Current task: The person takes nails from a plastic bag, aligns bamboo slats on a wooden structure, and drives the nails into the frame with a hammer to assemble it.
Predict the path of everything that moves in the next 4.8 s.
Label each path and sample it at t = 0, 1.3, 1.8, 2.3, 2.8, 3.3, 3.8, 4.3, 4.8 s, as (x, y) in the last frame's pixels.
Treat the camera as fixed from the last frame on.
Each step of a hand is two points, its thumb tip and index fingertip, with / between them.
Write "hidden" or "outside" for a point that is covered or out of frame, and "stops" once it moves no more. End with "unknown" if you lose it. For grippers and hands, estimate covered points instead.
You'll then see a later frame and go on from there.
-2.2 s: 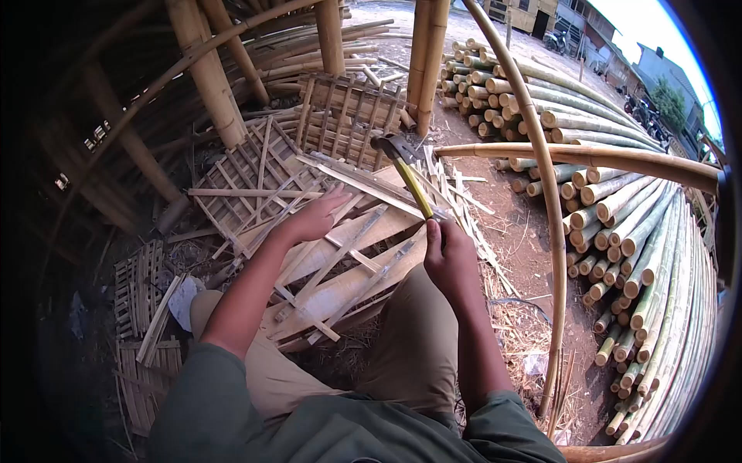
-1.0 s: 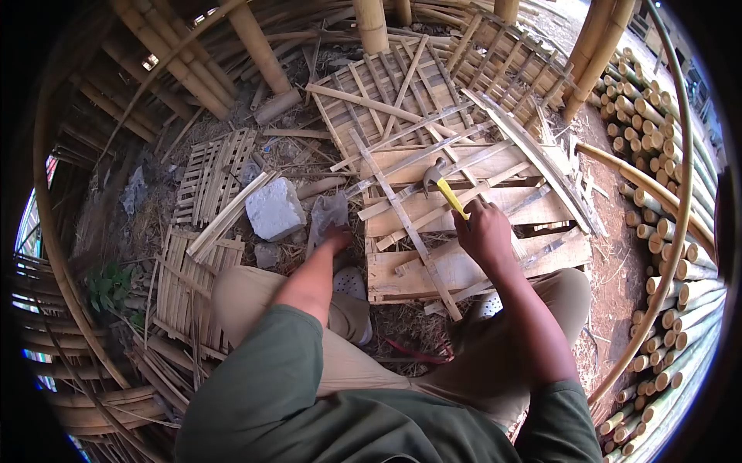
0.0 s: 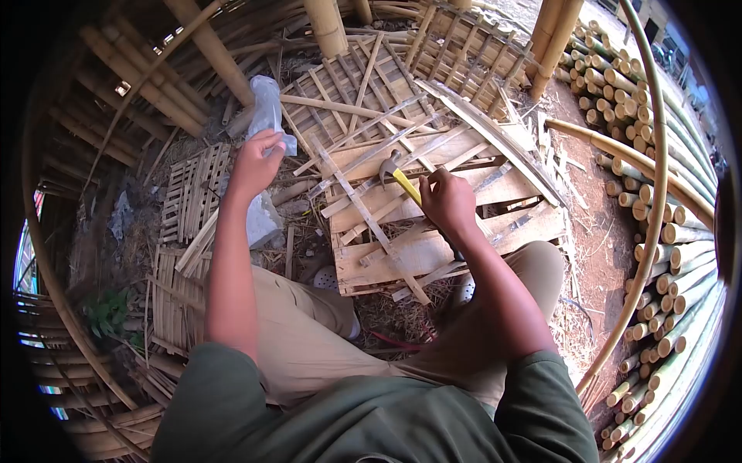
clear plastic bag of nails: (267, 113) (377, 211) (376, 211) (373, 207) (362, 209) (393, 208) (391, 194) stops
left hand: (279, 145)/(278, 136) (396, 293)/(412, 268) (398, 292)/(410, 274) (369, 220)/(348, 177) (329, 205)/(332, 201) (390, 231)/(396, 201) (368, 217)/(394, 206) stops
right hand: (422, 180)/(431, 185) (401, 229)/(406, 227) (403, 231)/(404, 228) (384, 211)/(375, 204) (381, 227)/(372, 221) (412, 198)/(401, 185) (422, 213)/(399, 202) (418, 220)/(398, 211) (405, 216)/(403, 208)

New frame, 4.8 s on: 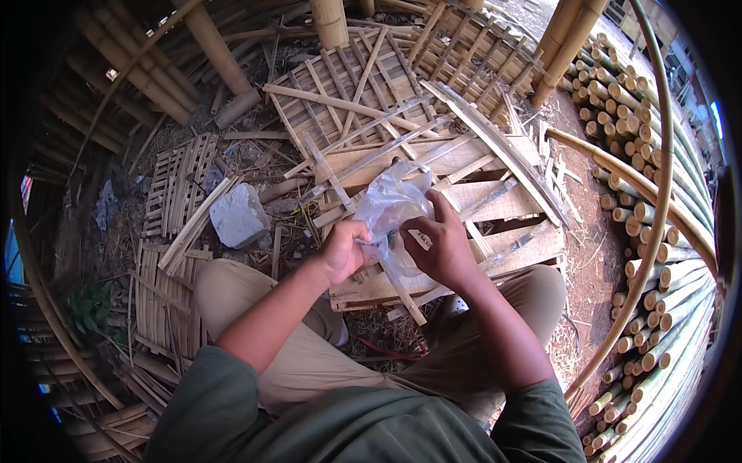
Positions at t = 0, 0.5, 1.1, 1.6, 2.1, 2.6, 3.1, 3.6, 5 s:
claw hammer with yellow and black handle: (415, 207) (415, 207) (415, 207) (415, 207) (415, 207) (415, 207) (415, 207) (417, 199) (513, 201)
clear plastic bag of nails: (392, 211) (400, 229) (216, 151) (253, 213) (291, 246) stops
bamboo slat lattice frame: (438, 183) (438, 183) (438, 183) (438, 183) (438, 183) (438, 183) (438, 183) (438, 183) (429, 197)
small metal nails: hidden (430, 206) (434, 198) (444, 199) (438, 206) (394, 232) (382, 214) (312, 165) hidden
left hand: (367, 233)/(392, 218) (399, 256)/(403, 208) (245, 158)/(227, 152) (277, 211)/(270, 214) (258, 206)/(240, 216) (402, 242)/(404, 228) (377, 217)/(378, 212) (311, 164)/(313, 170) (304, 170)/(308, 175)
right hand: (408, 237)/(407, 228) (421, 213)/(418, 216) (433, 200)/(429, 197) (444, 197)/(441, 199) (437, 200)/(433, 205) (402, 233)/(394, 235) (402, 223)/(409, 222) (431, 221)/(440, 221) (503, 216)/(500, 228)

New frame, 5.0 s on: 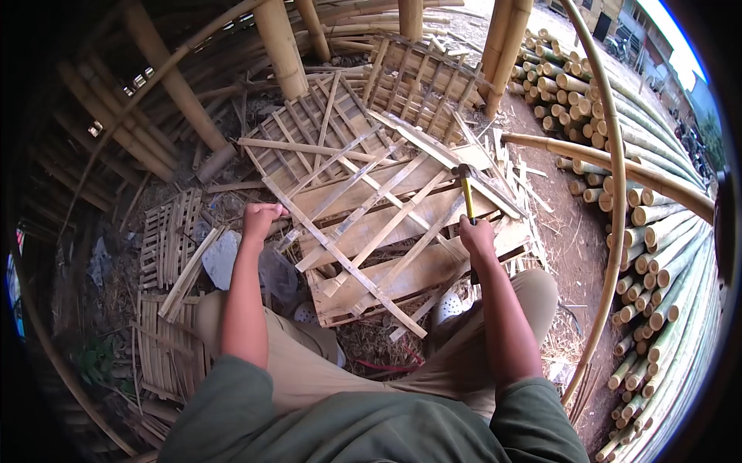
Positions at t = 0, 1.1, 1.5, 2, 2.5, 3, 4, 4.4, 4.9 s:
claw hammer with yellow and black handle: (468, 204) (496, 210) (521, 201) (487, 214) (474, 185) (480, 154) (494, 201) (488, 213) (496, 197)
bamboo slat lattice frame: (388, 214) (383, 219) (382, 210) (382, 213) (385, 197) (390, 202) (403, 218) (400, 218) (397, 214)
left hand: (280, 208)/(285, 212) (278, 216)/(282, 223) (265, 220)/(269, 226) (277, 233)/(283, 237) (286, 235)/(294, 239) (345, 276)/(353, 283) (344, 202)/(344, 210) (313, 184)/(316, 192) (305, 175)/(309, 181)
right hand: (461, 219)/(462, 230) (479, 223)/(481, 237) (500, 201)/(496, 203) (464, 231)/(474, 244) (466, 211)/(473, 213) (476, 179)/(487, 177) (485, 228)/(504, 228) (480, 238)/(497, 238) (487, 226)/(496, 228)

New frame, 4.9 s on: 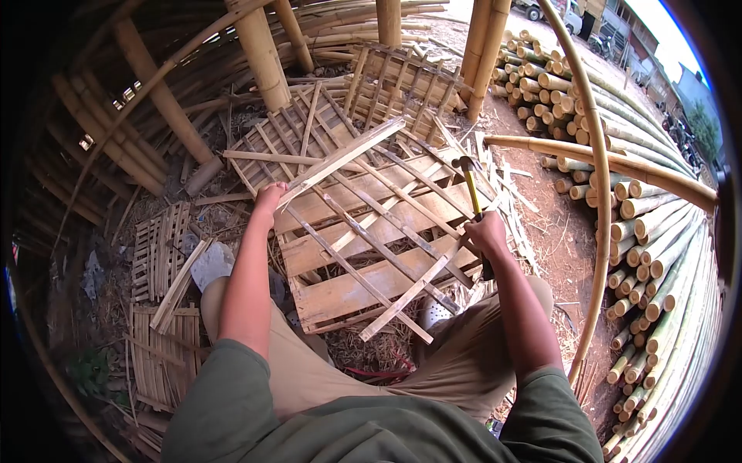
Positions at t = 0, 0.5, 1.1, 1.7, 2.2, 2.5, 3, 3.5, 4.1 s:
claw hammer with yellow and black handle: (474, 198) (455, 149) (434, 134) (408, 169) (357, 238) (353, 247) stops
bamboo slat lattice frame: (377, 220) (369, 198) (378, 191) (370, 194) (371, 207) (376, 207) stops
small metal nails: hidden hidden hidden hidden hidden (305, 290) (328, 260) (341, 274) (344, 272)
left hand: (285, 184)/(289, 190) (259, 208)/(266, 208) (327, 279)/(329, 287) (329, 297)/(333, 299) (319, 308)/(322, 308) (297, 298)/(302, 289) (327, 264)/(327, 261) (338, 277)/(336, 270) (342, 275)/(341, 267)
right hand: (466, 227)/(477, 229) (452, 175)/(461, 178) (440, 152)/(448, 150) (408, 200)/(427, 198) (346, 275)/(377, 272) (344, 280)/(371, 271) stops

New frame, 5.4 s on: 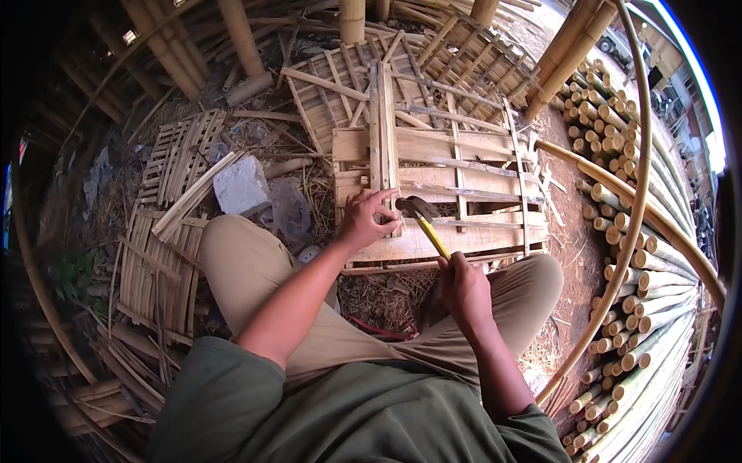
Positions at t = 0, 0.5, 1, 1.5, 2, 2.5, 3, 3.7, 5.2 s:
claw hammer with yellow and black handle: (432, 237) (427, 244) (425, 246) (433, 242) (434, 249) (432, 245) (429, 248) (455, 201) (474, 194)
left hand: (397, 221)/(396, 189) (398, 224)/(394, 187) (399, 224)/(391, 185) (400, 226)/(399, 208) (401, 226)/(400, 213) (405, 236)/(402, 198) (403, 238)/(399, 201) (403, 237)/(399, 198) (382, 151)/(374, 170)
right hand: (441, 262)/(451, 273) (433, 264)/(444, 275) (431, 267)/(443, 276) (435, 263)/(444, 276) (440, 268)/(447, 280) (439, 264)/(449, 277) (435, 267)/(446, 277) (453, 223)/(464, 237) (453, 215)/(464, 219)

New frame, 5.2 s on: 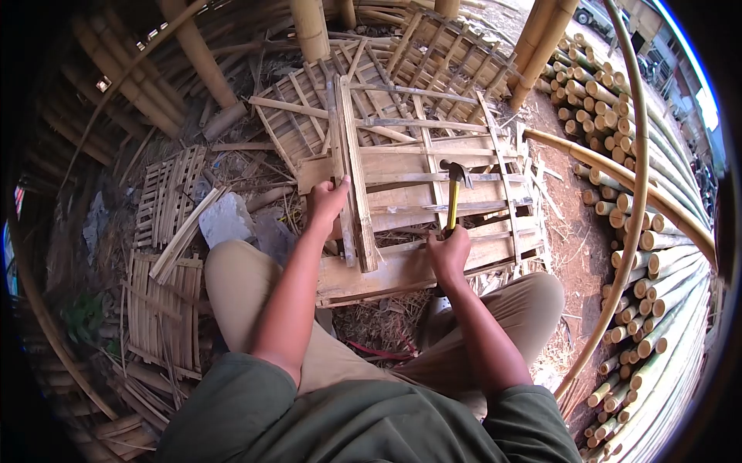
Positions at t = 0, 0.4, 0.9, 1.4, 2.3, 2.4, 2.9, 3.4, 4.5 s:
claw hammer with yellow and black handle: (452, 208) (461, 211) (468, 216) (473, 217) (482, 209) (477, 209) (452, 209) (445, 203) (453, 206)
bamboo slat lattice frame: (417, 177) (414, 180) (417, 185) (418, 180) (366, 151) (363, 155) (357, 160) (357, 160) (353, 150)
left hand: (346, 178)/(341, 199) (341, 177)/(344, 187) (363, 189)/(359, 195) (351, 187)/(353, 211) (312, 195)/(327, 192) (311, 198)/(324, 195) (311, 204)/(319, 202) (317, 203)/(328, 201) (375, 184)/(372, 163)
right hand: (431, 235)/(444, 237) (440, 235)/(451, 236) (444, 238)/(458, 241) (450, 239)/(460, 241) (454, 222)/(465, 236) (452, 222)/(462, 236) (421, 221)/(440, 236) (417, 222)/(432, 228) (425, 217)/(441, 231)

